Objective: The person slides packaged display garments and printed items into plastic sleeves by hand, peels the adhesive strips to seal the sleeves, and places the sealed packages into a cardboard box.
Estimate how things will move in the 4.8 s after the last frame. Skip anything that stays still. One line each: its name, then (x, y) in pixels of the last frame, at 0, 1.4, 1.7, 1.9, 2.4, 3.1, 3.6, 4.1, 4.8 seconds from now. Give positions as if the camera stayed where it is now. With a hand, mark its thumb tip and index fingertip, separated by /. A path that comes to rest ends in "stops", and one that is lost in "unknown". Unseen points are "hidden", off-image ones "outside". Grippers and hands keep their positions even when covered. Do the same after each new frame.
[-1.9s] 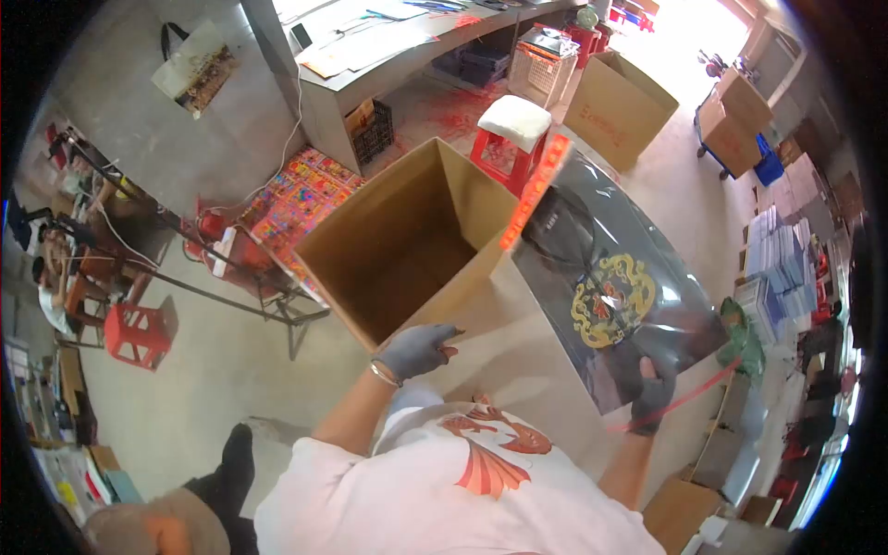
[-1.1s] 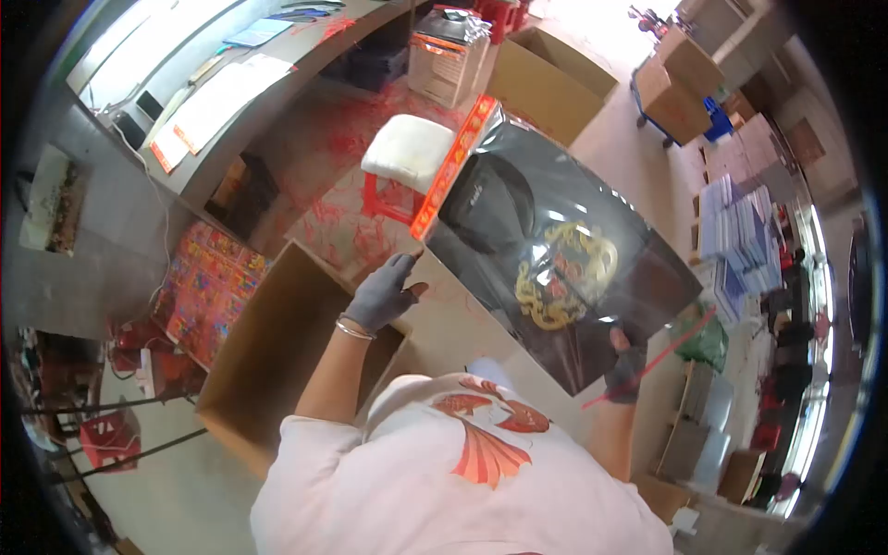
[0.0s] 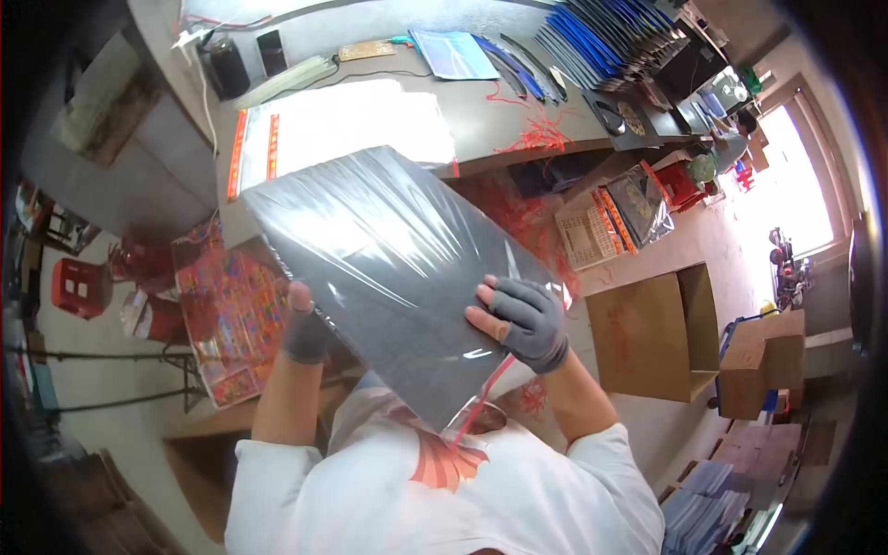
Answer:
black paper shirt in clear sleeve: (402, 277) (396, 122) (433, 104) (441, 108) (407, 106) (392, 108) (393, 94) (395, 96) (395, 121)
blue paper jeans: (452, 54) (452, 54) (452, 54) (452, 54) (452, 54) (468, 49) (494, 94) (419, 102) (375, 103)
bunch of red backing strips: (536, 132) (548, 117) (603, 223) hidden hidden hidden hidden hidden hidden
left hand: (292, 288)/(351, 260) (391, 122)/(377, 124) (440, 98)/(427, 98) (447, 97)/(436, 97) (435, 122)/(429, 124) (443, 135)/(433, 135) (439, 104)/(432, 106) (449, 107)/(441, 103) (452, 123)/(442, 120)
right hand: (488, 323)/(476, 316) (544, 151)/(539, 143) (592, 233)/(589, 232) (630, 318)/(638, 318) (598, 176)/(595, 173) (501, 58)/(501, 60) (537, 97)/(533, 102) (467, 92)/(461, 97) (461, 100)/(455, 100)

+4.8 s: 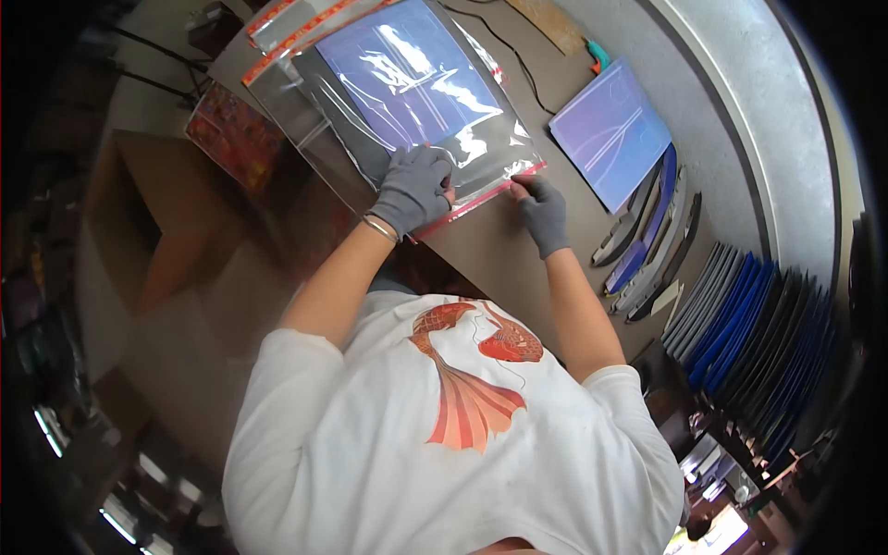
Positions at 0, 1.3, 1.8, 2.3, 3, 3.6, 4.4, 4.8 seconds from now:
black paper shirt in clear sleeve: (402, 118) (396, 117) (403, 122) (403, 99) (515, 475) (536, 427) (554, 442) (554, 442)
blue paper jeans: (407, 76) (412, 84) (413, 96) (415, 68) (502, 326) (527, 426) (556, 444) hidden
black paper shirt with gold emblem: (638, 403) (638, 403) (638, 403) (638, 403) (638, 403) (638, 403) (626, 437) (648, 359)
left hand: (450, 193)/(447, 175) (417, 240)/(409, 225) (385, 204)/(364, 198) (378, 179)/(362, 163) (518, 276)/(530, 273) (546, 382)/(560, 368) (487, 240)/(471, 212) (439, 178)/(420, 133)
right hand: (517, 184)/(515, 175) (543, 367)/(549, 362) (529, 135)/(524, 128) (465, 178)/(459, 130) outside/(500, 552) (586, 461)/(579, 466) (620, 495)/(622, 483) (645, 443)/(631, 431)

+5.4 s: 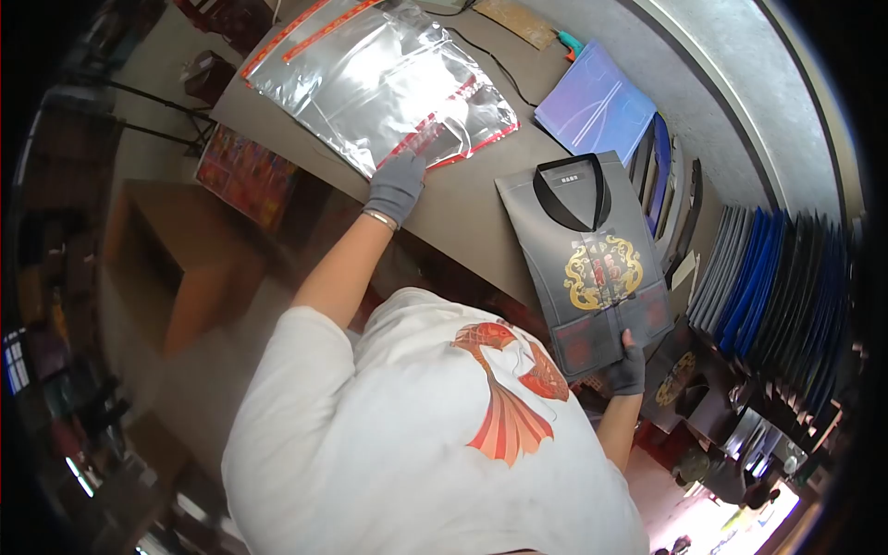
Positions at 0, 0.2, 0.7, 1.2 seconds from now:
black paper shirt with gold emblem: (590, 264) (596, 267) (615, 191) outside
left hand: (428, 173)/(417, 165) (418, 158)/(407, 157) (416, 171)/(420, 155) (419, 175)/(415, 168)
right hand: (628, 330)/(610, 321) (636, 332)/(619, 321) (690, 276)/(675, 245) unknown

